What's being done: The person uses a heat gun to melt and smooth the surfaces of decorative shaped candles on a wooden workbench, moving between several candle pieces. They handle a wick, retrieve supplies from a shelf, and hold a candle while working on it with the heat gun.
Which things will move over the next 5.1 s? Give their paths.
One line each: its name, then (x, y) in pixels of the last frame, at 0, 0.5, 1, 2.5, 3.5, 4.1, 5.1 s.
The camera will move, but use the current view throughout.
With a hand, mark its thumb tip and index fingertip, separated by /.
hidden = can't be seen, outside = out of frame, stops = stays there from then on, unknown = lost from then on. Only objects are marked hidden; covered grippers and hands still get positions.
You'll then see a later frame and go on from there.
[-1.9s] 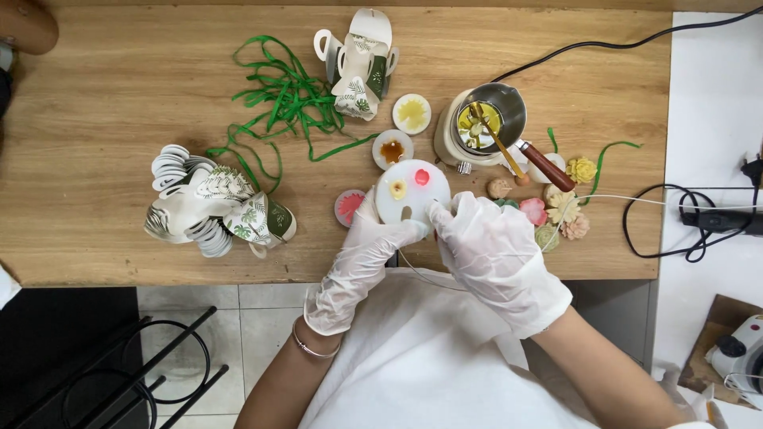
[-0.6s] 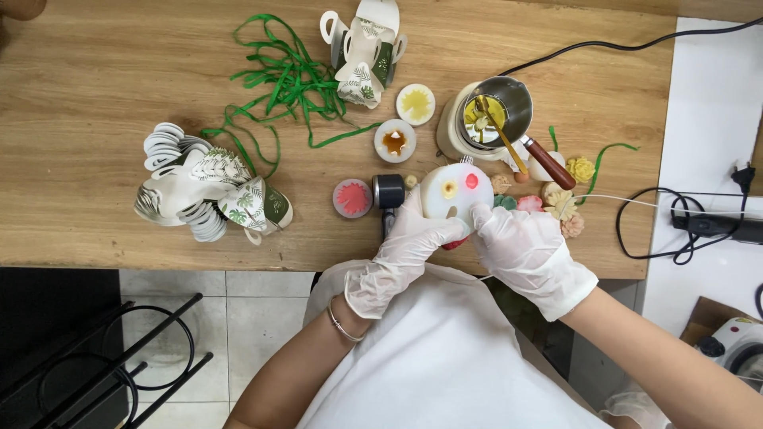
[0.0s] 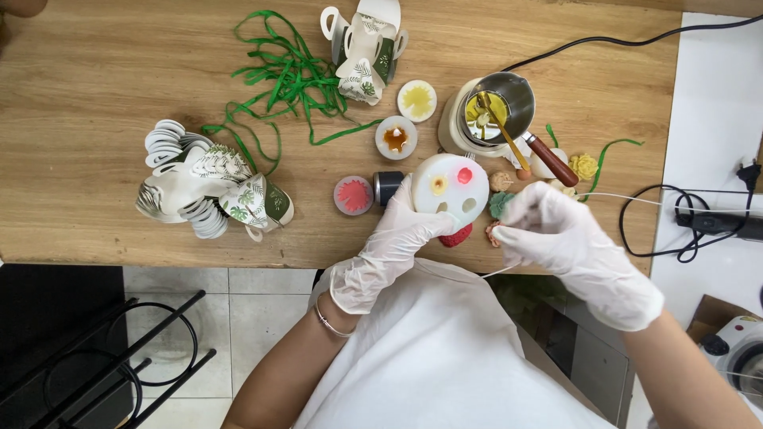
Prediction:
white four-cavity silicone mold: (451, 191) (445, 190) (435, 193) (453, 196) (451, 213) (442, 207) (451, 200)
left hand: (454, 221)/(446, 179) (448, 222)/(442, 172) (440, 221)/(438, 177) (461, 235)/(454, 175) (451, 245)/(446, 199) (445, 237)/(438, 189) (458, 236)/(443, 185)
right hand: (500, 236)/(509, 225) (491, 231)/(466, 200) (477, 224)/(461, 203) (531, 248)/(525, 237) (478, 256)/(472, 227) (461, 254)/(469, 231) (484, 227)/(480, 226)

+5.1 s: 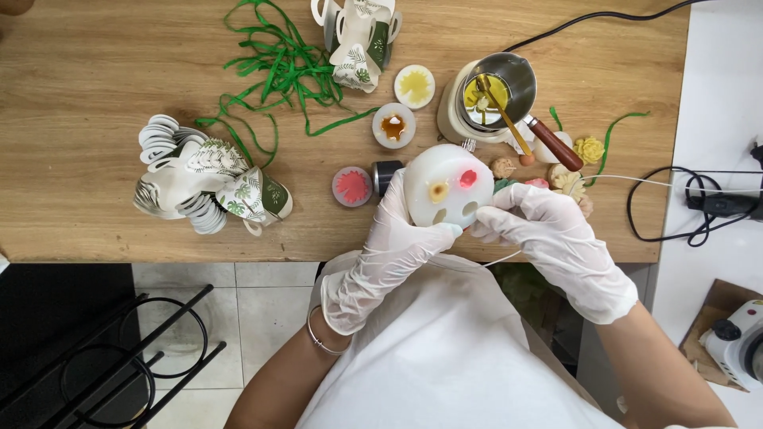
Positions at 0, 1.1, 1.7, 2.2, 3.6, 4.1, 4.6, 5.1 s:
white four-cavity silicone mold: (448, 188) (438, 198) (446, 195) (452, 176) (443, 181) (433, 177) (483, 212) (526, 196)
left hand: (455, 225)/(440, 173) (446, 243)/(452, 179) (456, 250)/(449, 171) (475, 218)/(444, 156) (464, 235)/(442, 154) (449, 229)/(431, 155) (488, 253)/(498, 188) (526, 230)/(526, 173)
right hand: (483, 215)/(479, 215) (513, 221)/(523, 196) (527, 197)/(508, 190) (477, 208)/(478, 174) (495, 233)/(509, 221) (503, 250)/(513, 196) (481, 263)/(595, 145) (545, 226)/(695, 125)

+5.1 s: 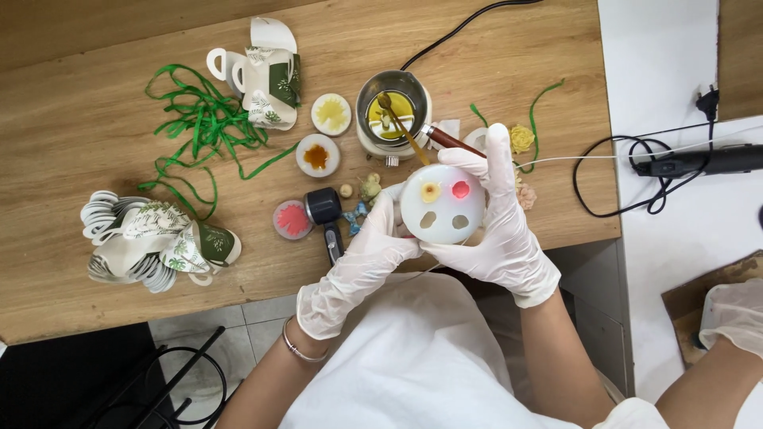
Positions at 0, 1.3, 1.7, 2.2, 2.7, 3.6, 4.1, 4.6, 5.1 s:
white four-cavity silicone mold: (442, 205) (484, 82) stops
round mold with pink wax: (292, 219) (292, 219) (296, 222) (295, 226) (285, 230) (301, 245) (302, 249) (298, 234) (299, 235)
dark handheld heat gun: (324, 209) (324, 209) (324, 209) (324, 214) (335, 216) (350, 235) (333, 245) (347, 224) (339, 229)
left hand: (423, 245)/(420, 188) (298, 239)/(258, 207) (296, 221)/(276, 208) (301, 233)/(278, 213) (281, 228)/(285, 219) (278, 227)/(300, 228) (292, 229)/(308, 231) (301, 221)/(297, 219) (289, 214)/(300, 217)
right hand: (424, 242)/(501, 131) (501, 126)/(502, 128) (316, 244)/(338, 241) (317, 242)/(336, 236) (326, 247)/(335, 230) (340, 259)/(347, 228) (335, 259)/(340, 225) (338, 243)/(351, 211) (334, 245)/(343, 213)

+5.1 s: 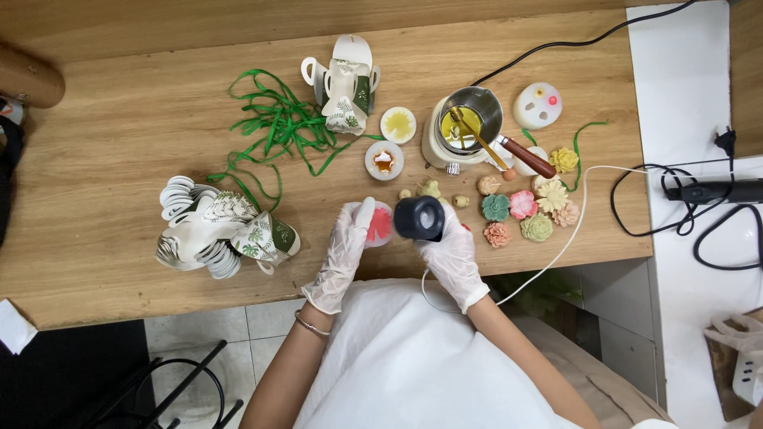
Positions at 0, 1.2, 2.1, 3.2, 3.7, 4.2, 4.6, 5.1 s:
round mold with pink wax: (376, 224) (367, 208) (333, 188) stops
dark handheld heat gun: (418, 219) (422, 203) (454, 196) (471, 201) (471, 179) (438, 156) (425, 170) (432, 168)
round mold with yellow wax: (398, 125) (398, 125) (398, 125) (403, 113) (405, 139) (396, 178) (400, 194) (406, 193)
left hand: (371, 203)/(374, 209) (343, 182)/(363, 187) (408, 137)/(389, 102) (415, 133)/(397, 94) (413, 160)/(406, 113) (411, 198)/(404, 151) (426, 214)/(409, 160) (429, 217)/(403, 155)
right hand: (414, 233)/(424, 205) (416, 225)/(422, 199) (440, 215)/(446, 193) (456, 218)/(466, 197) (459, 201)/(470, 171) (438, 173)/(447, 135) (430, 186)/(430, 149) (434, 188)/(436, 146)

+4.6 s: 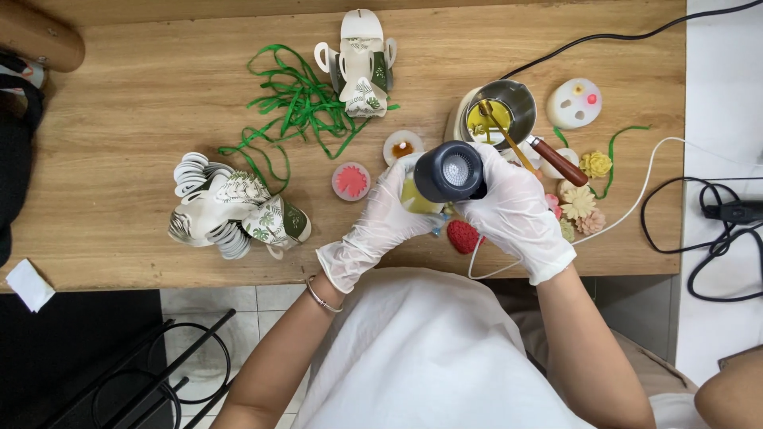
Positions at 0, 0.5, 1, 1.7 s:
dark handheld heat gun: (449, 173) (457, 172) (465, 174) (466, 191)
left hand: (445, 218)/(432, 159) (448, 222)/(426, 153) (434, 226)/(425, 158) (431, 241)/(425, 170)
right hand: (453, 192)/(457, 152) (457, 194)/(464, 150) (466, 198)/(484, 128) (461, 212)/(475, 161)

